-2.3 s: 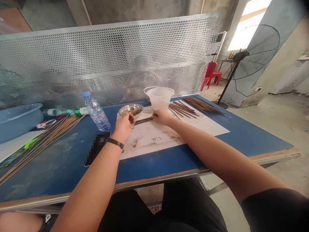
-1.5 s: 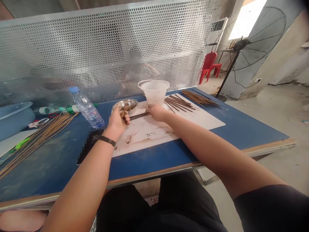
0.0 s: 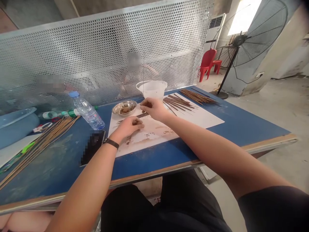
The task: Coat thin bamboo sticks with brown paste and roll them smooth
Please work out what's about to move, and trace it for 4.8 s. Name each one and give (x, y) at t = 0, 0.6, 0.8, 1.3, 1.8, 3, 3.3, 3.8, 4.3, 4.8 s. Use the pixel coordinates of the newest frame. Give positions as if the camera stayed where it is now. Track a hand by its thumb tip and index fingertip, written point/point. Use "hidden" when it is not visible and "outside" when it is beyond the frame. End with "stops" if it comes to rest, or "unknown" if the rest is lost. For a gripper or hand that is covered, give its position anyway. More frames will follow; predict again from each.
thin bamboo stick: hidden hidden hidden hidden (140, 108) (139, 108) (139, 108) (139, 108) (141, 99) (141, 97)
right hand: (141, 107)/(142, 107) (138, 119)/(140, 119) (139, 118)/(141, 119) (142, 121)/(141, 122) (143, 117)/(144, 120) (139, 116)/(147, 118) (137, 116)/(146, 118) (139, 118)/(148, 119) (139, 114)/(149, 116) (138, 114)/(149, 117)

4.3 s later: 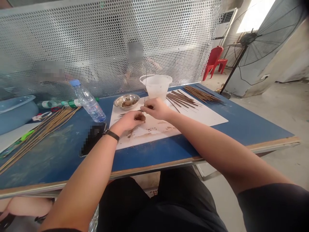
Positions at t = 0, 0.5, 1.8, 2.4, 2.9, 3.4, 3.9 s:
thin bamboo stick: (145, 92) (145, 89) (150, 90) (153, 87) (141, 113) (143, 114) (140, 114)
lump of brown paste: (140, 117) (140, 118) (138, 111) (137, 110) (136, 115) stops
left hand: (144, 123)/(144, 121) (145, 124)/(144, 121) (143, 116)/(143, 113) (143, 114)/(143, 110) (141, 121)/(140, 118) (142, 117)/(141, 115) (138, 121)/(136, 118)
right hand: (142, 107)/(152, 111) (141, 107)/(153, 111) (145, 102)/(148, 105) (146, 99)/(149, 102) (142, 111)/(145, 112) (144, 110)/(145, 111) (144, 115)/(142, 113)

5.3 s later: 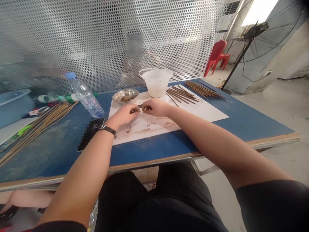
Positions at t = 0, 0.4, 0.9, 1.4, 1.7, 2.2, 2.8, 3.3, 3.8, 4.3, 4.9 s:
right hand: (146, 111)/(143, 112) (146, 111)/(146, 114) (147, 112)/(145, 115) (148, 110)/(144, 112) (147, 111)/(144, 113) (157, 109)/(152, 109) (153, 110)/(147, 110) (151, 109)/(147, 111) (147, 110)/(149, 111) (147, 110)/(147, 109) (146, 109)/(146, 110)

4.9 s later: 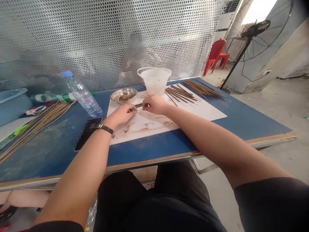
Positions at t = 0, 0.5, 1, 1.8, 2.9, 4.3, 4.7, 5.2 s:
thin bamboo stick: (140, 110) (139, 110) (140, 110) (143, 110) (140, 114) (134, 116) (134, 113) (135, 116)
lump of brown paste: (131, 110) (131, 110) (130, 110) (133, 112) (143, 113) hidden hidden hidden
left hand: (137, 111)/(137, 114) (137, 112)/(137, 113) (135, 113)/(135, 113) (132, 115)/(134, 106) (135, 115)/(137, 115) (130, 111)/(131, 112) stops
right hand: (145, 109)/(144, 109) (145, 108)/(142, 110) (148, 107)/(145, 110) (153, 108)/(152, 110) (151, 112)/(150, 112) (132, 124)/(141, 120) (130, 125)/(135, 112) (132, 124)/(142, 121)

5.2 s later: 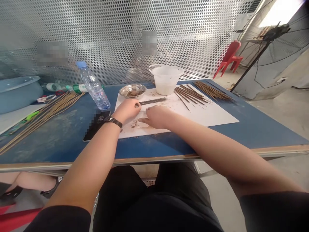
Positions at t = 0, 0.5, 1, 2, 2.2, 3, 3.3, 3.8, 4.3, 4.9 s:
thin bamboo stick: (142, 112) (142, 113) (144, 111) (143, 117) (143, 119) (142, 119) (142, 112) (141, 120) (140, 114) (142, 116)
left hand: (139, 108)/(139, 110) (139, 109)/(139, 111) (145, 109)/(145, 111) (153, 126)/(153, 121) (149, 131)/(149, 122) (156, 134)/(150, 120) (155, 125)/(146, 108) (153, 133)/(150, 123) (154, 123)/(148, 111) (153, 128)/(145, 112)
right hand: (140, 120)/(149, 118) (141, 120)/(149, 119) (148, 112)/(147, 111) (159, 106)/(153, 101) (159, 103)/(153, 98) (158, 105)/(152, 100) (159, 106)/(152, 102) (157, 106)/(154, 103) (156, 105)/(153, 100) (156, 106)/(155, 103)

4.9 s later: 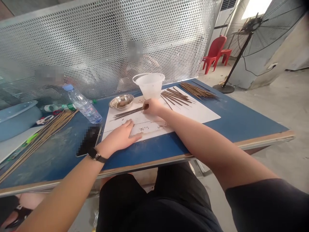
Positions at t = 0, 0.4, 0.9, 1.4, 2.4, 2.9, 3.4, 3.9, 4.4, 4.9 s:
thin bamboo stick: (130, 125) (128, 129) (129, 124) (126, 133) (128, 130) (127, 133) (128, 123) (128, 133) (130, 120) (125, 130)
left hand: (142, 135)/(134, 121) (141, 141)/(134, 125) (146, 136)/(133, 119) (144, 146)/(136, 127) (149, 143)/(136, 123) (149, 149)/(139, 129) (148, 131)/(137, 118) (150, 150)/(138, 130) (150, 128)/(139, 114) (150, 143)/(137, 125)
right hand: (145, 113)/(143, 111) (145, 109)/(143, 107) (144, 109)/(144, 108) (146, 108)/(144, 109) (144, 108)/(143, 109) (147, 108)/(144, 109) (143, 105)/(146, 109) (144, 109)/(143, 110) (141, 109)/(143, 111) (140, 110)/(142, 112)

